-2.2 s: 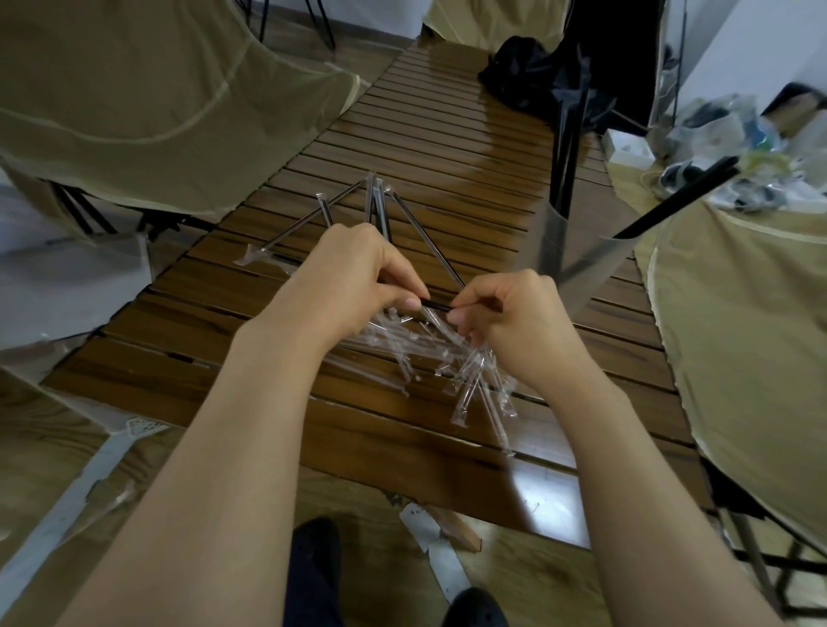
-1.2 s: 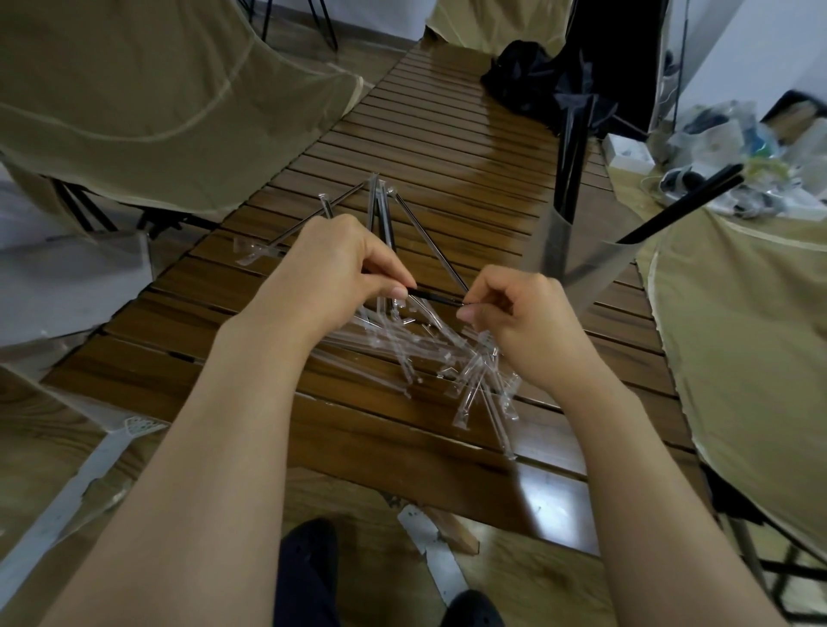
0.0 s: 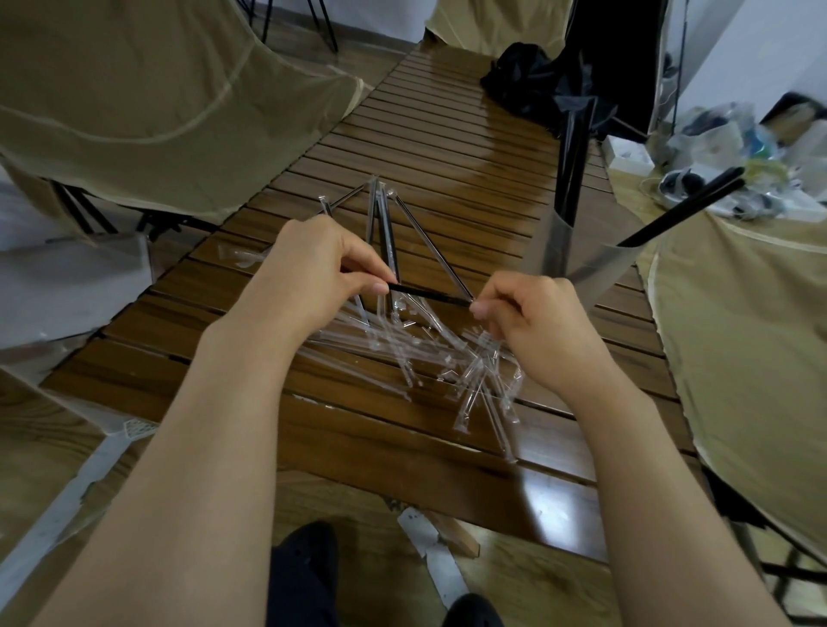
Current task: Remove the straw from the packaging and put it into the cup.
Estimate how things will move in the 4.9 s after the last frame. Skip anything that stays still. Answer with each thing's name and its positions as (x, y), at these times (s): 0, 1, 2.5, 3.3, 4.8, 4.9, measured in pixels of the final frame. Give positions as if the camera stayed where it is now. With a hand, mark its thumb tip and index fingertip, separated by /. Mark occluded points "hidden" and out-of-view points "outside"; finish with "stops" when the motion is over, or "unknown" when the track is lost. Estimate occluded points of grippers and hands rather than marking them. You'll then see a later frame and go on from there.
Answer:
black straw: (424, 292) (418, 294) (480, 251) (373, 244) (552, 169) (568, 200)
clear plastic straw wrapper: (248, 259) (249, 250) (243, 277) hidden hidden hidden
left hand: (387, 280)/(399, 270) (378, 281)/(386, 270) (377, 260)/(387, 250) (322, 196)/(328, 196) (539, 135)/(545, 121) (557, 161)/(554, 125)
right hand: (475, 296)/(479, 311) (463, 304)/(471, 324) (520, 281)/(519, 311) (467, 310)/(464, 328) (474, 315)/(463, 329) (481, 319)/(476, 339)

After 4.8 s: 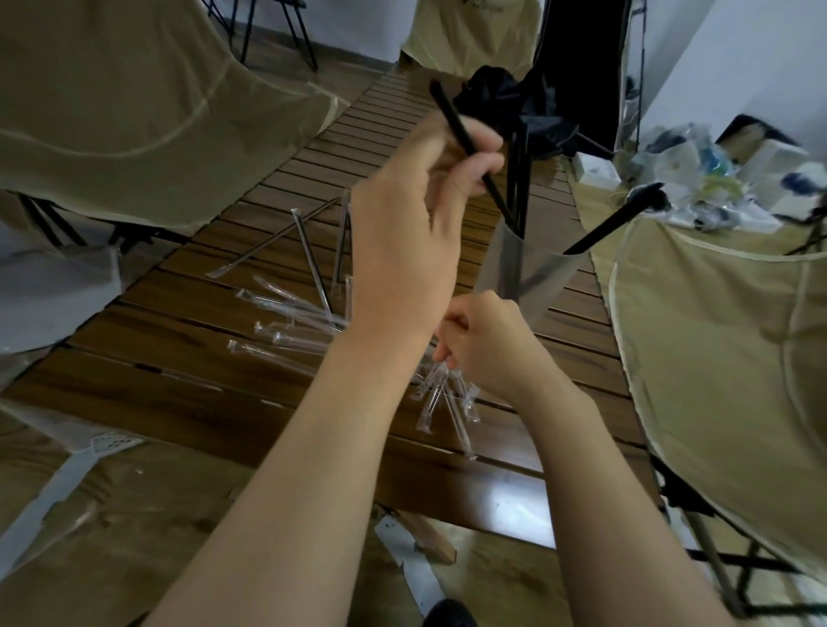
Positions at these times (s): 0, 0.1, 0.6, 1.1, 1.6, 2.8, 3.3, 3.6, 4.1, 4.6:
black straw: (488, 184) (506, 211) (512, 210) hidden hidden hidden hidden hidden hidden hidden
black straw: (396, 259) (396, 259) (396, 259) (396, 259) (407, 268) (359, 249) (378, 255) (377, 261) (395, 307) (395, 316)
clear plastic straw wrapper: (396, 259) (396, 259) (396, 259) (396, 259) (407, 268) (359, 249) (378, 255) (377, 261) (395, 307) (395, 316)
left hand: (474, 154)/(481, 141) (493, 177)/(492, 145) (494, 213)/(486, 131) (371, 319)/(368, 289) (373, 314)/(367, 299) (352, 234)/(342, 211) (375, 255)/(376, 235) (362, 256)/(343, 184) (394, 303)/(403, 297) (398, 318)/(401, 308)
right hand: (434, 319)/(424, 333) (441, 323)/(434, 342) (454, 335)/(449, 351) (392, 341)/(398, 295) (398, 327)/(420, 311) (424, 281)/(417, 257) (432, 289)/(425, 289) (442, 299)/(433, 300) (417, 314)/(416, 312) (413, 308)/(405, 306)

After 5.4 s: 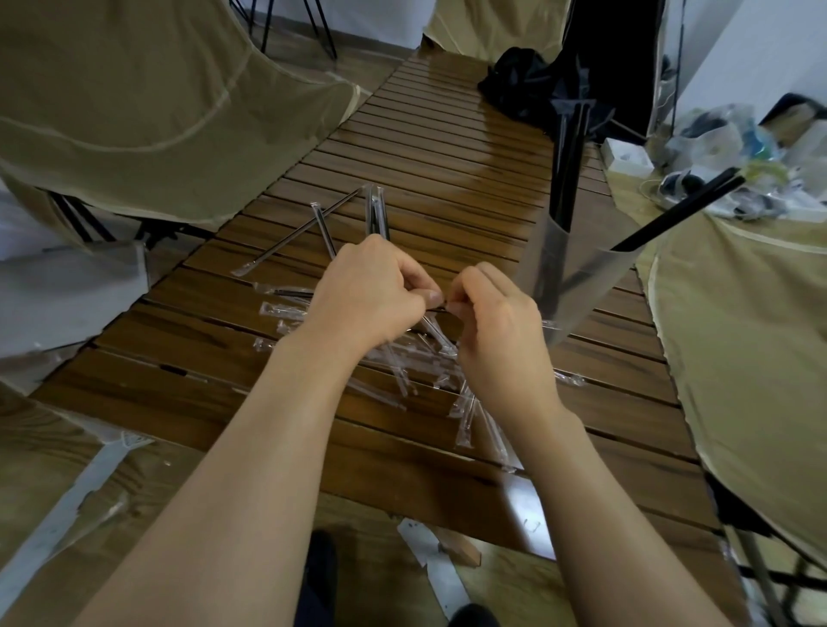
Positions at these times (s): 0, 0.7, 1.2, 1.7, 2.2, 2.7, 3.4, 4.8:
black straw: (426, 306) (420, 311) (429, 305) (432, 311) (429, 308) (429, 322) (433, 316) (428, 324)
clear plastic straw wrapper: (426, 306) (420, 311) (429, 305) (432, 311) (429, 308) (429, 322) (433, 316) (428, 324)
left hand: (443, 292)/(448, 295) (436, 297)/(441, 303) (446, 292)/(450, 300) (441, 309)/(448, 308) (448, 305)/(446, 301) (428, 318)/(438, 312) (429, 315)/(439, 311) (428, 330)/(433, 308)
right hand: (459, 307)/(446, 303) (456, 314)/(441, 303) (465, 297)/(450, 296) (461, 302)/(453, 300) (462, 297)/(456, 295) (471, 308)/(470, 305) (451, 305)/(442, 313) (443, 314)/(440, 310)

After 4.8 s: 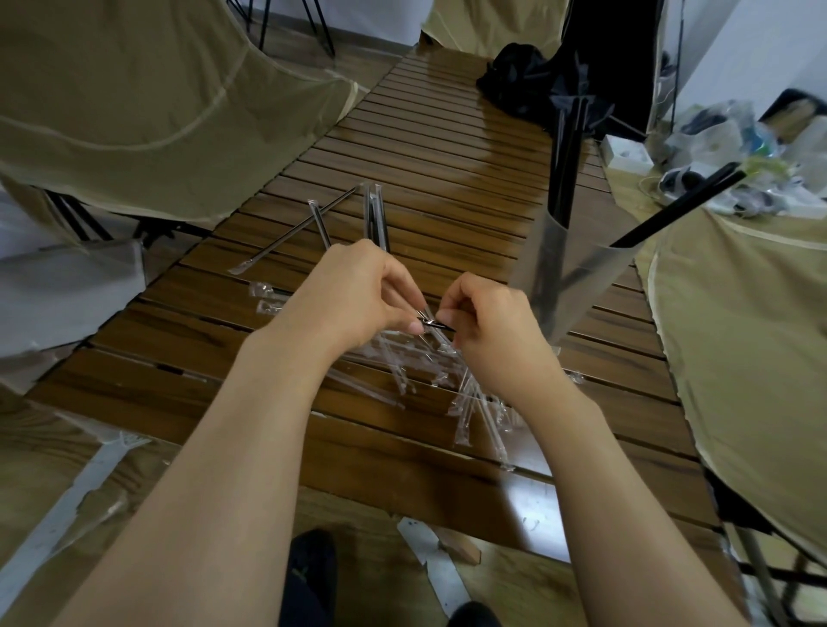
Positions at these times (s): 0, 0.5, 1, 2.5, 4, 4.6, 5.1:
black straw: (426, 322) (428, 321) (413, 317) (390, 290) (446, 260) (438, 264) (407, 260)
clear plastic straw wrapper: (426, 322) (415, 317) (397, 314) (213, 268) (340, 236) (307, 215) hidden
left hand: (426, 328)/(431, 306) (429, 325)/(438, 311) (407, 313)/(418, 304) (360, 280)/(362, 273) (352, 230)/(358, 273) (274, 211)/(291, 227) (407, 261)/(419, 228)
right hand: (442, 312)/(438, 307) (465, 299)/(461, 291) (432, 316)/(425, 297) (464, 294)/(450, 299) (491, 287)/(475, 282) (477, 293)/(464, 284) (440, 281)/(438, 269)

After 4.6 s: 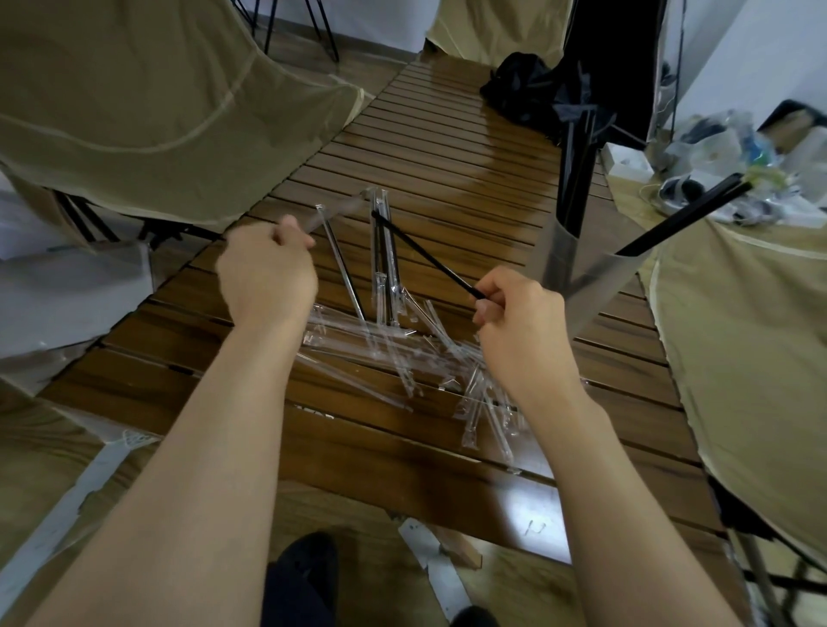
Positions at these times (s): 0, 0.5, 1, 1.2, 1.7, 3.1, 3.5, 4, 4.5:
black straw: (446, 269) (416, 265) (475, 244) (460, 188) (543, 170) hidden hidden hidden hidden
black straw in clear wrapper: (342, 271) (342, 271) (342, 271) (342, 271) (342, 271) (366, 278) (377, 272) stops
left hand: (286, 215)/(301, 231) (417, 266)/(428, 234) (490, 232)/(507, 219) (481, 167)/(473, 150) (542, 138)/(538, 131) (393, 298)/(386, 280) (374, 297)/(378, 291) (401, 310)/(388, 279) (389, 300)/(381, 293)
right hand: (484, 298)/(471, 289) (449, 286)/(447, 274) (494, 275)/(489, 260) (513, 269)/(512, 259) (559, 278)/(579, 240) (426, 359)/(428, 314) (431, 353)/(431, 316) (438, 357)/(434, 316) (437, 360)/(434, 319)

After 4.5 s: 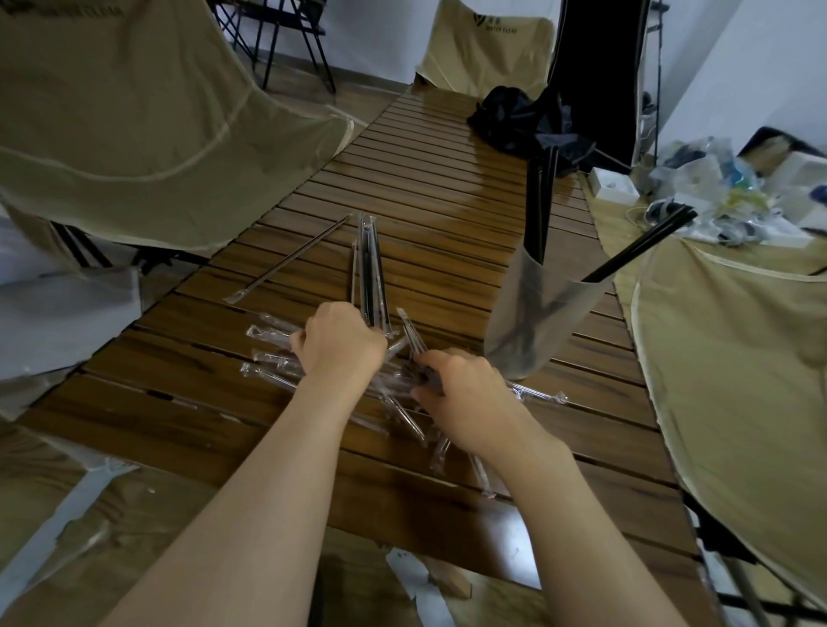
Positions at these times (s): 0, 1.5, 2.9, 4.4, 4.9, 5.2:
black straw in clear wrapper: (354, 297) (347, 304) (304, 222) (358, 283) (360, 287) (366, 288)
left hand: (370, 324)/(363, 317) (355, 314)/(362, 315) (316, 346)/(317, 332) (392, 286)/(383, 299) (392, 292)/(392, 296) (397, 292)/(399, 298)
right hand: (415, 383)/(412, 342) (423, 372)/(412, 377) (377, 276)/(370, 273) (409, 334)/(404, 346) (420, 322)/(414, 333) (423, 329)/(416, 337)

